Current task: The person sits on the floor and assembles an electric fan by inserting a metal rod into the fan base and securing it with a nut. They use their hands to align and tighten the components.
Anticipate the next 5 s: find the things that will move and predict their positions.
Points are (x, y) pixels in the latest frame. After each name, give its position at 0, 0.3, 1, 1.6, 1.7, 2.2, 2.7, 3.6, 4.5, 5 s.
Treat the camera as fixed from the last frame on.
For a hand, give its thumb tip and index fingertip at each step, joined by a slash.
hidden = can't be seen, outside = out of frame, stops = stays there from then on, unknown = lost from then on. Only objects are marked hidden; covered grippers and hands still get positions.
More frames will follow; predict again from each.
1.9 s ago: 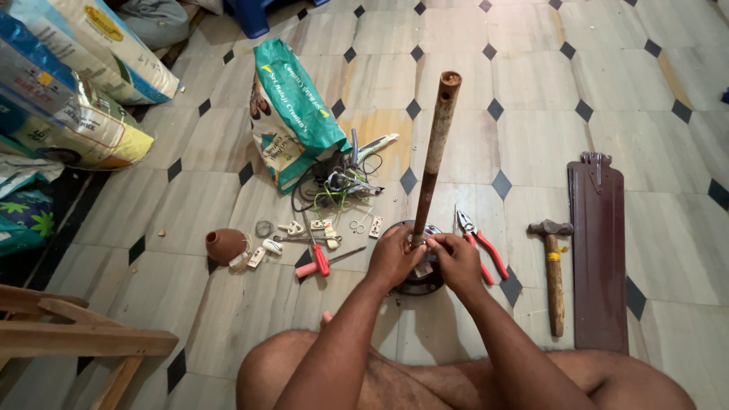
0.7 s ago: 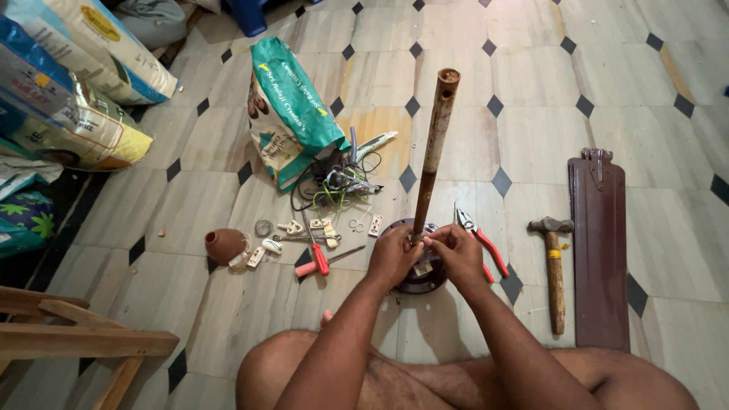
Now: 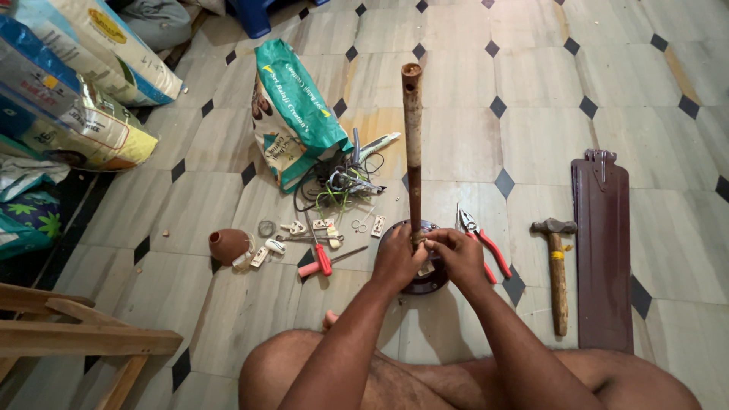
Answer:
rusty metal fan rod: (413, 154) (425, 159) (435, 156) (434, 161) (431, 161) (420, 160) (435, 166) (435, 159) (435, 156) (436, 152)

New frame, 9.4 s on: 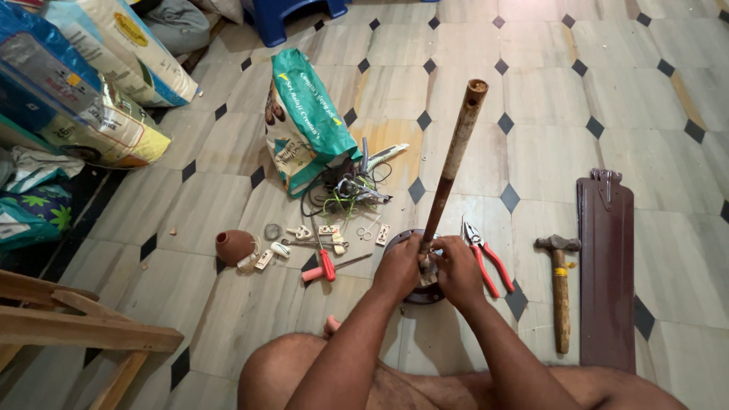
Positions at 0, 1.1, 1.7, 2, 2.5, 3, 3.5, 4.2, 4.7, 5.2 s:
rusty metal fan rod: (450, 166) (447, 168) (439, 168) (438, 169) (441, 167) (448, 171) (453, 178) (447, 173) (435, 171) (450, 171)
right hand: (438, 257)/(436, 246) (436, 259)/(435, 247) (436, 259)/(435, 249) (438, 260)/(434, 251) (432, 260)/(430, 250) (437, 258)/(437, 253) (431, 254)/(440, 252) (434, 263)/(432, 254) (434, 250)/(422, 255) (435, 250)/(433, 252)

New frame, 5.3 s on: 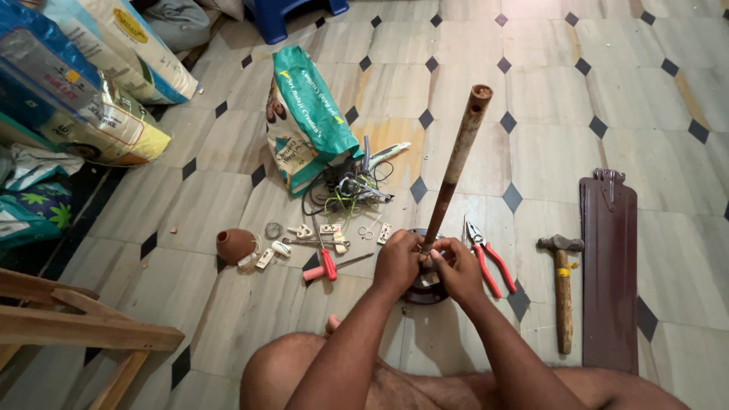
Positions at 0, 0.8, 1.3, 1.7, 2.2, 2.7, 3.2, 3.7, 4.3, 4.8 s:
rusty metal fan rod: (453, 169) (451, 173) (455, 167) (455, 162) (428, 164) stops
small silver spanner: hidden hidden hidden hidden (471, 238) (472, 265) (461, 260) (434, 261) stops
left hand: (421, 254)/(422, 242) (426, 254)/(426, 246) (428, 250)/(424, 242) (423, 251)/(423, 241) (440, 285)/(423, 279) (439, 284)/(423, 282) (430, 258)/(420, 237) (423, 252)/(423, 240) stops
right hand: (433, 252)/(433, 249) (436, 248)/(431, 251) (436, 259)/(432, 246) (434, 255)/(434, 246) (476, 273)/(482, 268) (482, 280)/(483, 273) (460, 263)/(453, 254) (440, 265)/(437, 262) stops

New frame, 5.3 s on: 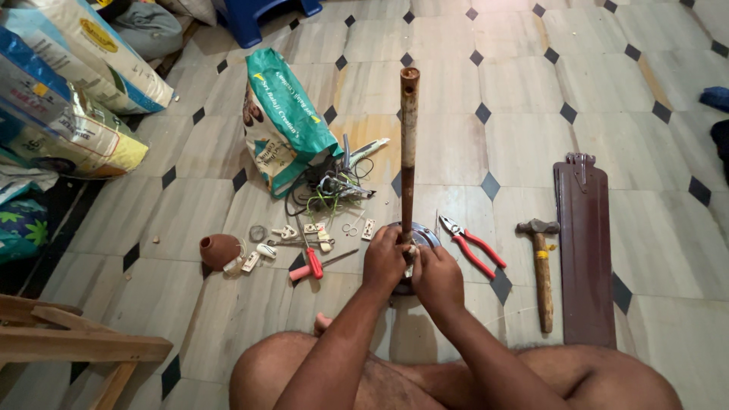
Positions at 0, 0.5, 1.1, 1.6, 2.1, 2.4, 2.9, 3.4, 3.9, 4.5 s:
rusty metal fan rod: (408, 156) (402, 155) (410, 154) (396, 146) (408, 154) (406, 156) (407, 156) (413, 156) (417, 155) (424, 159)
small silver spanner: (413, 251) (414, 247) (412, 246) (409, 246) (412, 243) (413, 241) (410, 252) (435, 229) (424, 239) (421, 240)
right hand: (417, 255)/(418, 248) (415, 254)/(416, 247) (413, 247)/(415, 248) (410, 256)/(413, 247) (414, 253)/(416, 243) (411, 249)/(420, 252) (410, 267)/(412, 260) (439, 233)/(436, 229) (439, 228)/(437, 228) (429, 232)/(431, 231)

